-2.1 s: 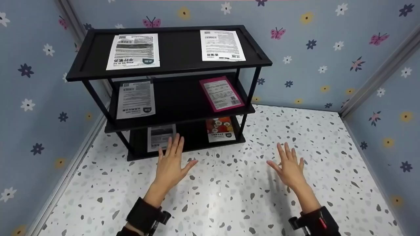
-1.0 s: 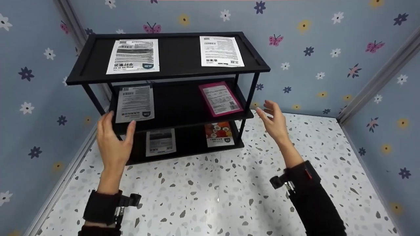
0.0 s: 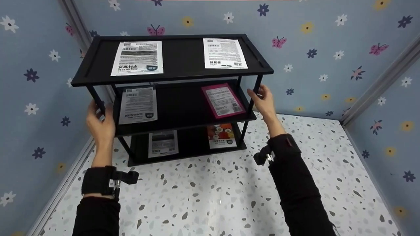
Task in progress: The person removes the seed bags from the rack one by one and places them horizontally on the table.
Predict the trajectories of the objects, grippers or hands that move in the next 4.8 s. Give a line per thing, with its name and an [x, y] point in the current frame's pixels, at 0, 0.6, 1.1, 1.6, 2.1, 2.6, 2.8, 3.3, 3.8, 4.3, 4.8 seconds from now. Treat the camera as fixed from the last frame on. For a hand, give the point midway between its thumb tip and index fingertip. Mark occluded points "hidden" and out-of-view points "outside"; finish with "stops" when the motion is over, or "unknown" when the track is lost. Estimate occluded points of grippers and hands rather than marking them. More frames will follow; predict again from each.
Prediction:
left hand: [99, 98] [98, 100] [98, 100] [97, 100] [96, 100] [96, 101] [97, 101] [97, 102] [109, 119] [125, 105] [117, 72]
right hand: [247, 85] [251, 89] [251, 90] [251, 89] [249, 90] [251, 90] [251, 90] [249, 96] [232, 112] [202, 101] [171, 62]

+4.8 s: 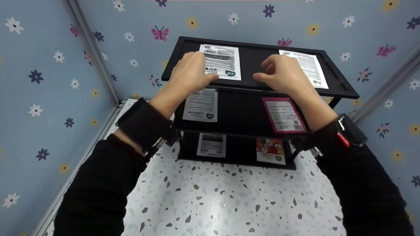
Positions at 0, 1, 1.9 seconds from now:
left hand: [205, 73] [204, 56] [201, 50]
right hand: [254, 69] [234, 57] [236, 62]

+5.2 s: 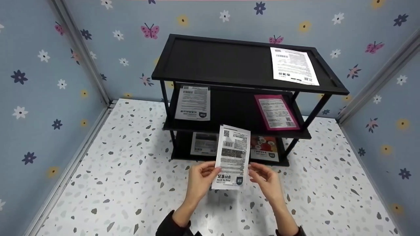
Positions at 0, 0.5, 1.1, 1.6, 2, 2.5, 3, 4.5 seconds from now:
seed packet with purple leaf picture: [232, 157] [245, 157] [244, 163] [243, 162] [245, 163] [244, 163] [243, 163] [240, 166]
left hand: [216, 162] [229, 172] [230, 176] [234, 178] [219, 162] [215, 162] stops
right hand: [246, 164] [243, 163] [246, 170] [248, 170] [252, 169] [251, 170] [251, 172] [256, 170]

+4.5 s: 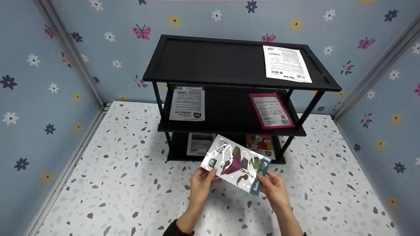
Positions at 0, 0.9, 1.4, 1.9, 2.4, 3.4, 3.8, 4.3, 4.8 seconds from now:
seed packet with purple leaf picture: [236, 165] [230, 169] [231, 180] [231, 177] [226, 176] [185, 187] [169, 189] [149, 188] [147, 186]
left hand: [210, 164] [214, 170] [213, 176] [211, 170] [205, 172] [168, 183] [150, 185] [129, 183] [124, 183]
right hand: [252, 169] [249, 172] [245, 178] [242, 179] [237, 180] [241, 187] [251, 186] [257, 179] [266, 168]

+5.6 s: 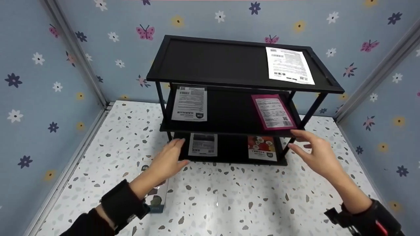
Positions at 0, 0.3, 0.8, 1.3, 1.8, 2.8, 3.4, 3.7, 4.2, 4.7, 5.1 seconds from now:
white seed packet with green herb picture: [289, 65] [289, 65] [289, 65] [290, 65] [289, 65] [285, 61] [283, 65] [281, 78] [270, 111] [256, 137] [246, 150]
left hand: [182, 146] [217, 129] [266, 91] [277, 59] [273, 50] [263, 58] [262, 66] [260, 83] [246, 123] [233, 150] [225, 161]
right hand: [285, 135] [294, 116] [304, 77] [302, 60] [300, 57] [293, 61] [293, 66] [293, 82] [284, 117] [269, 144] [258, 155]

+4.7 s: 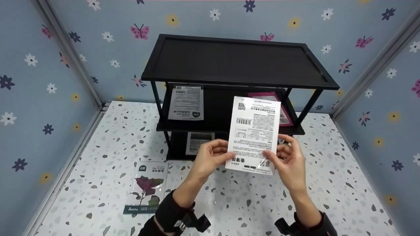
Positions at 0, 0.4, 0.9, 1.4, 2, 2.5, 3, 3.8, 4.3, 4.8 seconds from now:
white seed packet with green herb picture: [253, 135] [243, 148] [236, 157] [240, 154] [248, 158] [248, 163] [251, 162] [248, 163] [241, 166] [241, 171]
left hand: [230, 148] [222, 160] [216, 166] [220, 165] [228, 171] [230, 176] [229, 171] [220, 166] [212, 162] [212, 163]
right hand: [266, 141] [255, 153] [247, 162] [245, 163] [247, 163] [251, 167] [253, 167] [251, 170] [259, 169] [260, 171]

